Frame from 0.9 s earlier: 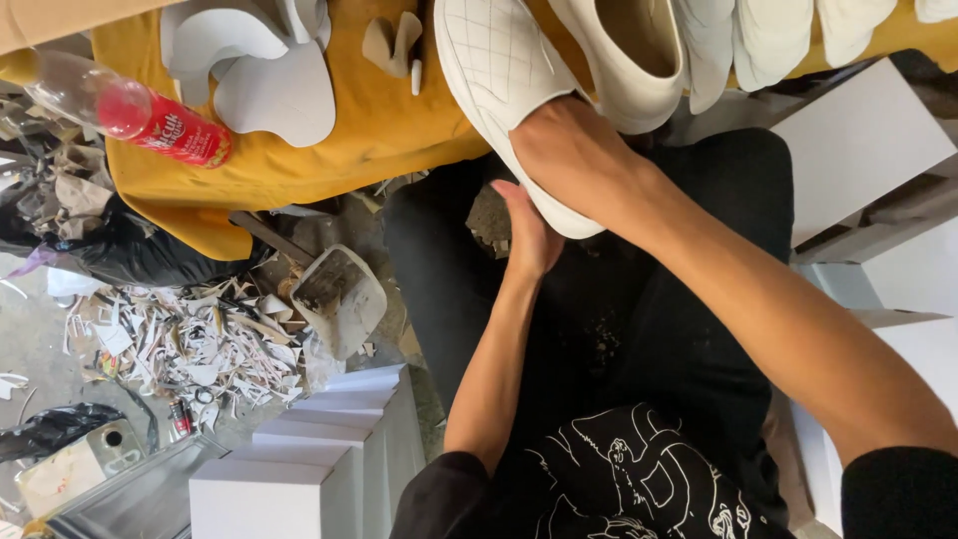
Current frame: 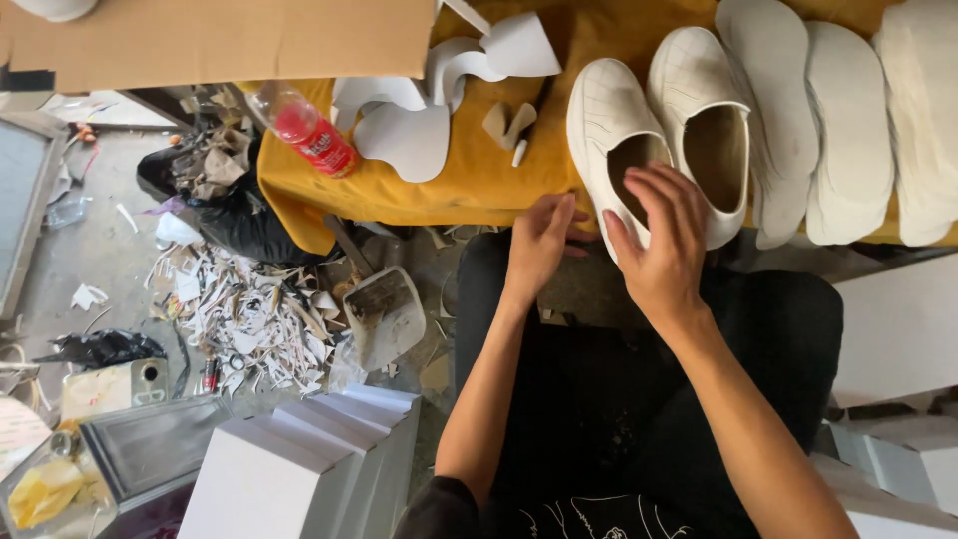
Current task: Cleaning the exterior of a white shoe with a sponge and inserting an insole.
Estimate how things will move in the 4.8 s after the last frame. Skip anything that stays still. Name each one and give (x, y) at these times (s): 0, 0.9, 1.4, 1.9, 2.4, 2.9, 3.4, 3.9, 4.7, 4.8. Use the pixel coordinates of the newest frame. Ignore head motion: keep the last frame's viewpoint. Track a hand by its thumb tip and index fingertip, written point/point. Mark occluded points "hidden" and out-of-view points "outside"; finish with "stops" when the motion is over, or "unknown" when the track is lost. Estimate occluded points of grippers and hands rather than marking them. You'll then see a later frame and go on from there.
white quilted slip-on shoe: (621, 157) (630, 182) (630, 182) (630, 182) (624, 182) (605, 172) (604, 161) (599, 155) stops
curved white cardboard shoe insert: (377, 93) (407, 97) (602, 269) (668, 201) (638, 162) (609, 159) (614, 150) (616, 144) (597, 147) (597, 147)
curved white cardboard shoe insert: hidden hidden (379, 90) (379, 90) (379, 90) (379, 90) (379, 90) (379, 90) (534, 123) (551, 126)
left hand: (570, 196)/(582, 202) (373, 89)/(374, 73) (575, 282)/(556, 269) (641, 231)/(615, 188) (616, 180)/(604, 147) (572, 172)/(565, 146) (572, 172)/(564, 116) (592, 135)/(567, 114) (373, 85)/(376, 43) (381, 83)/(386, 43)
right hand: (604, 208)/(626, 177) (641, 286)/(687, 268) (629, 318)/(683, 264) (689, 194)/(690, 195) (656, 173)/(670, 175) (633, 172)/(649, 174) (636, 179)/(647, 173) (628, 233)/(660, 187) (609, 298)/(611, 269) (611, 297)/(612, 270)

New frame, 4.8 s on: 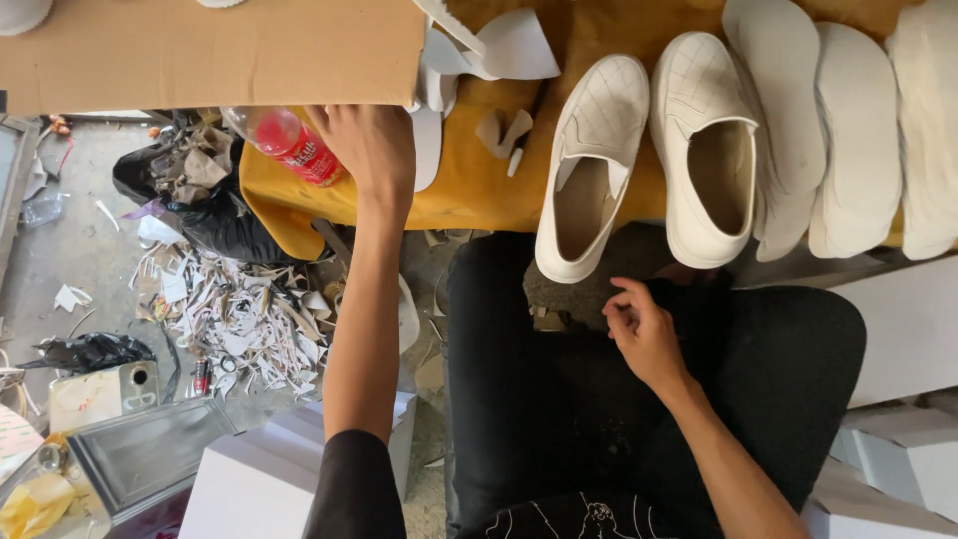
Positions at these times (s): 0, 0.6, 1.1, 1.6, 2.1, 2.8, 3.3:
white quilted slip-on shoe: (705, 147) (705, 147) (705, 147) (705, 148) (690, 157) (690, 151) (631, 177)
curved white cardboard shoe insert: (548, 150) (742, 201) (760, 181) (732, 152) (711, 143) (703, 143) (614, 165)
left hand: (366, 95)/(370, 53) (682, 246)/(687, 207) (706, 214)/(700, 194) (694, 186)/(687, 168) (662, 181)/(647, 144) (702, 176)/(635, 150) (599, 419)/(596, 392)
right hand: (609, 313)/(609, 284) (764, 243)/(765, 238) (783, 213)/(768, 230) (751, 181)/(756, 192) (740, 162)/(749, 150) (787, 207)/(806, 192) (826, 412)/(790, 409)

